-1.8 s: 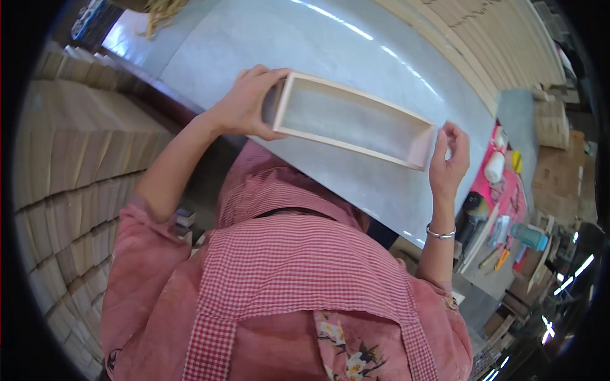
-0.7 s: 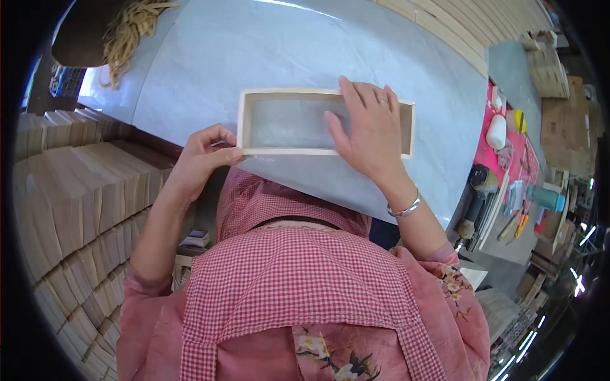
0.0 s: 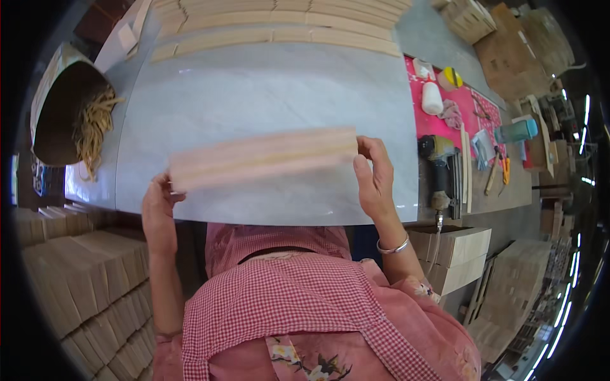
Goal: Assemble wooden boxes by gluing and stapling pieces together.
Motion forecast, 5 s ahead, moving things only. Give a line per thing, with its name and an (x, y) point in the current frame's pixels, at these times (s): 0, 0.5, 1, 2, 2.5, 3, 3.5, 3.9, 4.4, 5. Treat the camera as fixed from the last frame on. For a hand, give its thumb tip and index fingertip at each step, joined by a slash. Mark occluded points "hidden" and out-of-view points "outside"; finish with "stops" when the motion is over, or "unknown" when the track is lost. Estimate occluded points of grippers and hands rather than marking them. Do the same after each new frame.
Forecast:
rectangular wooden box frame: (264, 159) (272, 135) (272, 135) (273, 137) (271, 136) stops
white glue bottle with red nozzle: (432, 97) (430, 92) (441, 84) (252, 141) (262, 115) (330, 120) (386, 132) (394, 147) (371, 174) (273, 165)
left hand: (172, 184)/(180, 173) (168, 172)/(177, 171) (198, 174)/(195, 185) (217, 168)/(211, 157) stops
right hand: (352, 159)/(350, 144) (422, 92)/(439, 96) (448, 88)/(451, 92) (258, 146)/(272, 114) (265, 122)/(283, 92) (333, 124)/(354, 103) (386, 134)/(408, 121) (397, 151)/(418, 138) (373, 182)/(393, 161) (273, 172)/(290, 141)

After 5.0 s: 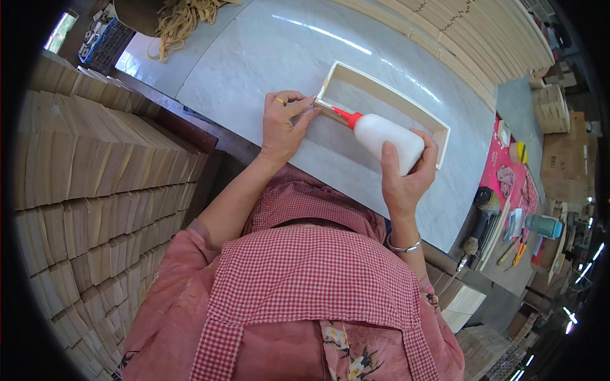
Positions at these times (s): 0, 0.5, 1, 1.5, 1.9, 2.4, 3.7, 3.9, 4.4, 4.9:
rectangular wooden box frame: (383, 112) (384, 114) (388, 117) (393, 121) (389, 122) (376, 140) stops
white glue bottle with red nozzle: (386, 141) (435, 182) (465, 210) (506, 161) (500, 162) stops
wide wooden panel: hidden hidden hidden hidden hidden (401, 329) (352, 164) (346, 153) (388, 121) (389, 115)
left hand: (313, 113)/(314, 99) (311, 112)/(311, 98) (308, 110)/(308, 97) (289, 109)/(288, 99) (275, 95)/(274, 86) (270, 72)/(273, 80) (266, 97)/(280, 82) (256, 101)/(269, 92) (291, 102)/(298, 91) (317, 106)/(316, 93)
right hand: (384, 147)/(412, 130) (439, 186)/(459, 178) (465, 213)/(481, 211) (502, 164)/(511, 173) (502, 185)/(506, 190) (392, 320)/(386, 329) (393, 184)/(404, 176) (376, 182)/(399, 153) (429, 182)/(445, 139) (433, 165)/(442, 127)

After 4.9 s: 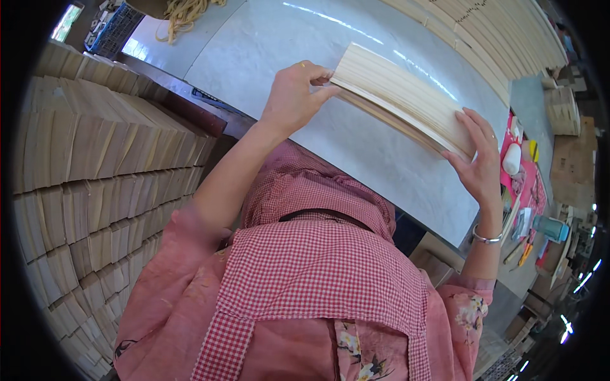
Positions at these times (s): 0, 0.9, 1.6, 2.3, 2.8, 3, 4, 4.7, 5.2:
wide wooden panel: (404, 99) (399, 99) (399, 104) (395, 114) stops
narrow wooden strip: hidden hidden hidden (506, 215) (508, 161) (416, 118) (411, 87) (409, 89) (408, 82)
left hand: (330, 88)/(329, 74) (323, 85)/(319, 79) (313, 86)/(312, 83) (244, 72)/(250, 79) (337, 53)/(340, 42) (349, 63)/(361, 49) (353, 52)/(349, 49) (355, 56)/(353, 54) (352, 50)/(353, 47)
right hand: (448, 153)/(458, 114) (444, 147)/(456, 127) (447, 164)/(448, 167) (491, 241)/(488, 247) (499, 207)/(501, 202) (451, 166)/(457, 164) (464, 127)/(463, 119) (460, 128)/(458, 121) (464, 119)/(462, 115)

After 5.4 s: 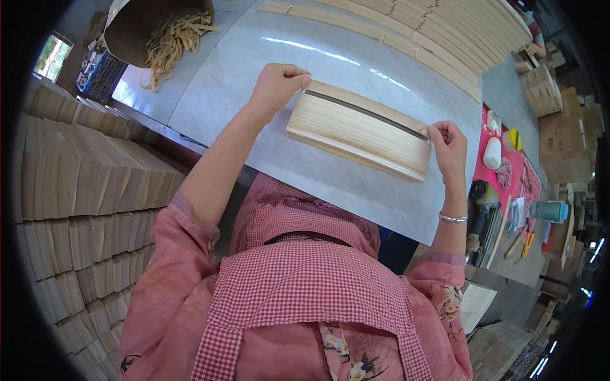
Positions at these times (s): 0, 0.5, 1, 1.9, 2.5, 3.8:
wide wooden panel: (359, 133) (359, 133) (360, 135) (364, 140) (361, 139) (374, 142)
narrow wooden strip: (369, 104) (366, 109) (369, 115) (369, 115) (360, 112) (360, 113)
left hand: (307, 80)/(307, 79) (305, 85)/(307, 85) (292, 93)/(294, 94) (336, 123)/(339, 93) (387, 171)/(394, 147) (381, 174)/(392, 149)
right hand: (432, 129)/(430, 128) (431, 137)/(430, 136) (430, 154)/(430, 149) (423, 154)/(426, 150) (420, 167)/(417, 167) (417, 191)/(419, 187)

